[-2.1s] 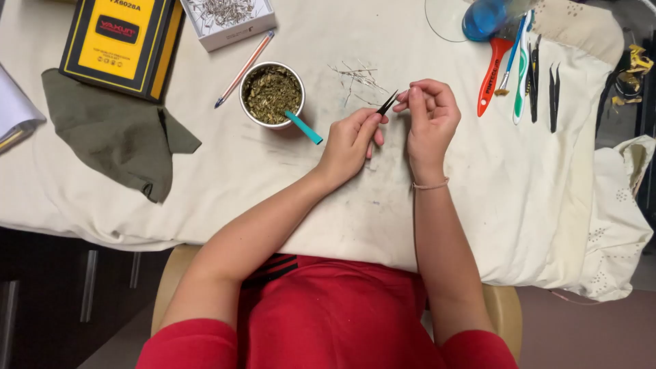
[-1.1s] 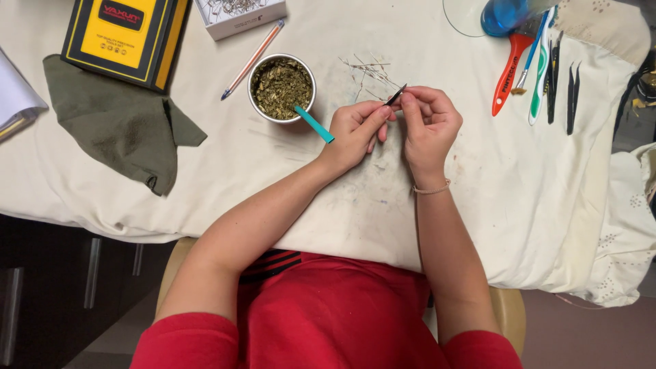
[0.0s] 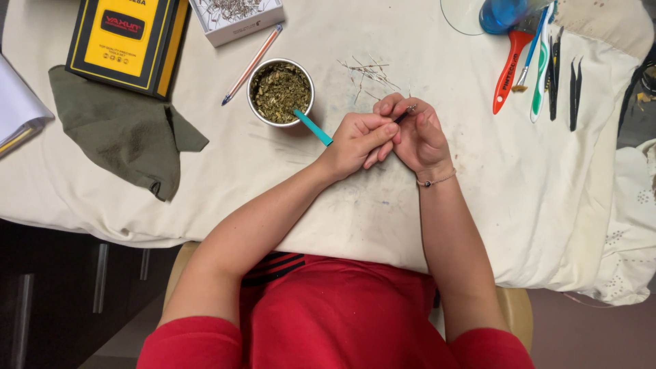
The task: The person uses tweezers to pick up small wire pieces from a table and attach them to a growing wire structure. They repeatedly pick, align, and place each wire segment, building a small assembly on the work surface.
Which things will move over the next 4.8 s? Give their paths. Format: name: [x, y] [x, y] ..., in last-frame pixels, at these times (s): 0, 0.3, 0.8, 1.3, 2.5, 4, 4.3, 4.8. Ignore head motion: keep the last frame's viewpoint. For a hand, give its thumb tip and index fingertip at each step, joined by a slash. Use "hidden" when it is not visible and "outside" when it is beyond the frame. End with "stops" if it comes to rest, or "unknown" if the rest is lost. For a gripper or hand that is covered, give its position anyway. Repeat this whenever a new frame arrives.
black pointed tweezers: [400, 117] [399, 117] [400, 114] [387, 229] [419, 110] [396, 102] [399, 101] [416, 82]
thin silver wire piece: [410, 110] [411, 110] [413, 99] [412, 227] hidden hidden hidden hidden
left hand: [395, 125]/[403, 137] [396, 126]/[404, 134] [395, 122]/[404, 133] [385, 235]/[392, 244] [420, 128]/[428, 109] outside outside outside
right hand: [420, 114]/[397, 112] [415, 111]/[396, 116] [407, 115]/[392, 111] [428, 103]/[392, 94] [382, 140]/[401, 92] [403, 106]/[398, 102] [407, 105]/[403, 102] [420, 94]/[419, 88]

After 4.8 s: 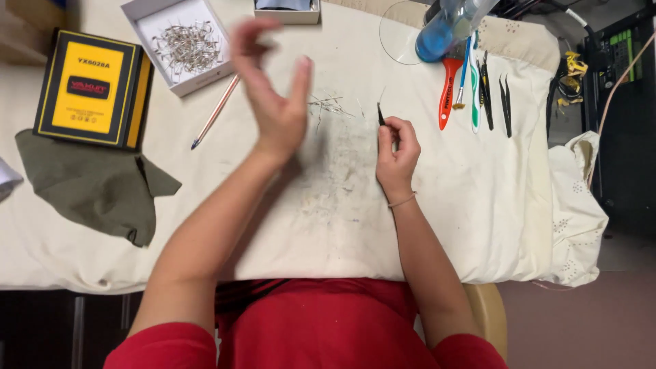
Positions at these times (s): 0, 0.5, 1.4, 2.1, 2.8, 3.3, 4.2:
black pointed tweezers: [381, 119] [354, 147] [354, 150] [367, 142] [372, 136] [380, 150] [381, 153]
thin silver wire piece: hidden hidden hidden [368, 132] [387, 123] [395, 140] [393, 142]
left hand: [303, 59]/[255, 22] [352, 134]/[349, 110] [338, 131]/[346, 125] [361, 154]/[362, 147] [361, 144]/[371, 156] [373, 156]/[381, 167] [375, 155]/[384, 166]
right hand: [386, 129]/[385, 124] [355, 141]/[353, 134] [356, 145]/[352, 139] [370, 144]/[368, 144] [403, 129]/[387, 110] [406, 144]/[394, 126] [397, 155]/[393, 127]

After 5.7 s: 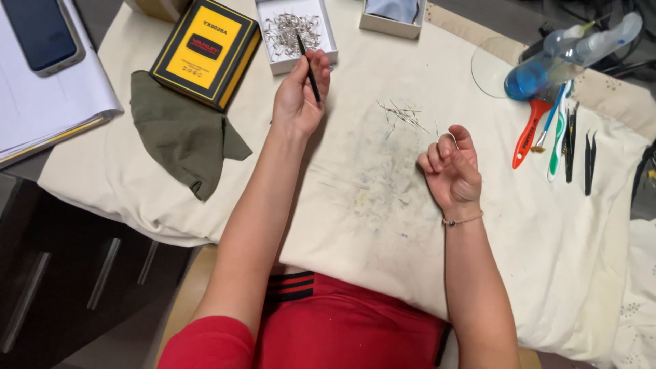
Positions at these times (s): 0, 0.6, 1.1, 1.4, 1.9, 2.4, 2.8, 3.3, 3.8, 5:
black pointed tweezers: [310, 70] [339, 77] [413, 116] [417, 126] [417, 131] [418, 133] [425, 141] [427, 151] [429, 153] [434, 160]
thin silver wire piece: hidden [421, 132] [430, 121] [449, 111] [431, 119] [429, 121] [444, 137] [444, 148] [445, 147] [448, 155]
left hand: [304, 57]/[312, 53] [334, 66]/[346, 68] [407, 126]/[414, 126] [408, 134]/[418, 129] [410, 140]/[418, 137] [408, 138]/[417, 142] [415, 145]/[423, 150] [420, 156]/[428, 160] [421, 156]/[431, 158] [425, 164]/[435, 166]
right hand: [452, 153]/[455, 130] [423, 139]/[425, 130] [438, 132]/[434, 132] [445, 132]/[443, 123] [435, 137]/[433, 131] [438, 137]/[433, 130] [464, 143]/[452, 132] [452, 159]/[434, 134] [450, 157]/[438, 136] [438, 166]/[445, 138]

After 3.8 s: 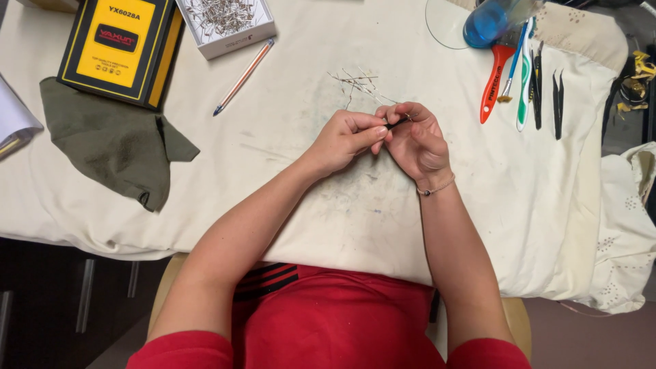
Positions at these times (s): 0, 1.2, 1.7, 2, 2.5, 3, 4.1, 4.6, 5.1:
black pointed tweezers: [393, 125] [399, 132] [400, 134] [397, 134] [396, 133] [397, 128] [268, 45] [327, 53] [367, 102]
thin silver wire piece: hidden hidden hidden hidden hidden hidden [370, 104] [387, 90] [391, 85]
left hand: [385, 130]/[396, 130] [391, 138]/[401, 138] [392, 139]/[401, 140] [393, 138]/[400, 143] [388, 137]/[398, 136] [387, 135]/[398, 133] [258, 26]/[269, 25] [331, 62]/[339, 56] [365, 108]/[371, 99]
right hand: [414, 128]/[398, 107] [405, 137]/[408, 107] [417, 139]/[402, 111] [421, 135]/[392, 111] [413, 131]/[395, 126] [399, 135]/[393, 124] [380, 114]/[378, 113] [396, 104]/[393, 106] [400, 102]/[398, 98]

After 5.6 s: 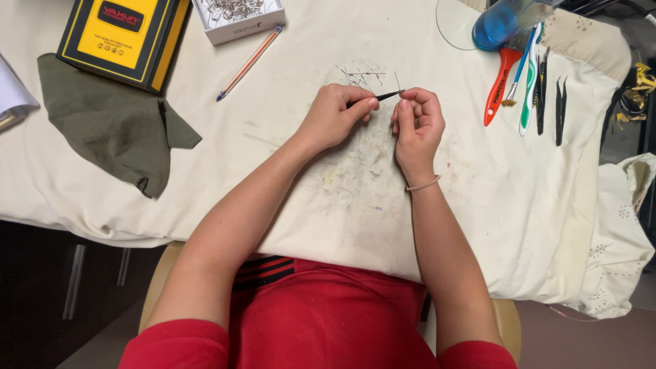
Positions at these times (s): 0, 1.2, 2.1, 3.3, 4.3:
black pointed tweezers: [380, 97] [401, 120] [405, 124] [392, 93] [266, 29]
thin silver wire piece: [398, 82] [418, 114] [420, 116] [407, 80] hidden
left hand: [373, 103]/[381, 104] [394, 123]/[400, 127] [397, 127]/[404, 130] [386, 102]/[393, 96] [249, 5]/outside
right hand: [406, 99]/[404, 95] [413, 133]/[413, 102] [403, 134]/[411, 105] [406, 123]/[403, 87] [379, 105]/[388, 89]

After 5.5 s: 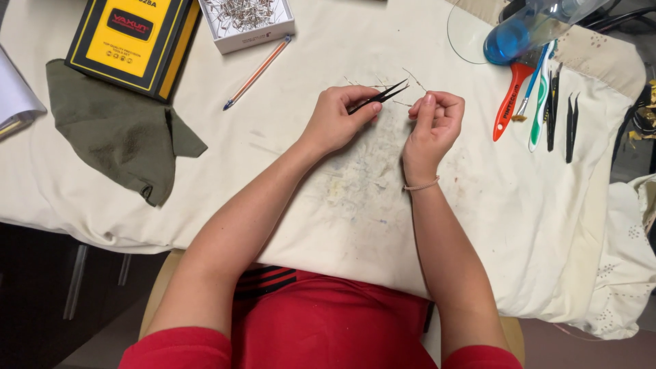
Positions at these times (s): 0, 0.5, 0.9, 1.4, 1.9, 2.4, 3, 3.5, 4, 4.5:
black pointed tweezers: [379, 97] [387, 95] [388, 97] [390, 102] [398, 116] [400, 120] [400, 123] [403, 122] [404, 123] [401, 117]
thin silver wire piece: [415, 80] [402, 79] [402, 85] [404, 87] [418, 110] [420, 113] [419, 115] [423, 115] [424, 117] [420, 109]
left hand: [377, 106]/[385, 95] [379, 103]/[387, 100] [380, 106]/[387, 104] [380, 109]/[389, 109] [389, 123]/[398, 122] [392, 126]/[403, 124] [394, 129]/[404, 127] [395, 129]/[405, 125] [395, 129]/[405, 127] [395, 123]/[405, 118]
right hand: [433, 95]/[432, 95] [413, 97]/[412, 96] [416, 97]/[415, 98] [428, 103]/[419, 94] [422, 126]/[414, 97] [419, 134]/[410, 96] [412, 135]/[403, 109] [408, 134]/[400, 110] [413, 134]/[400, 116] [404, 135]/[396, 102]

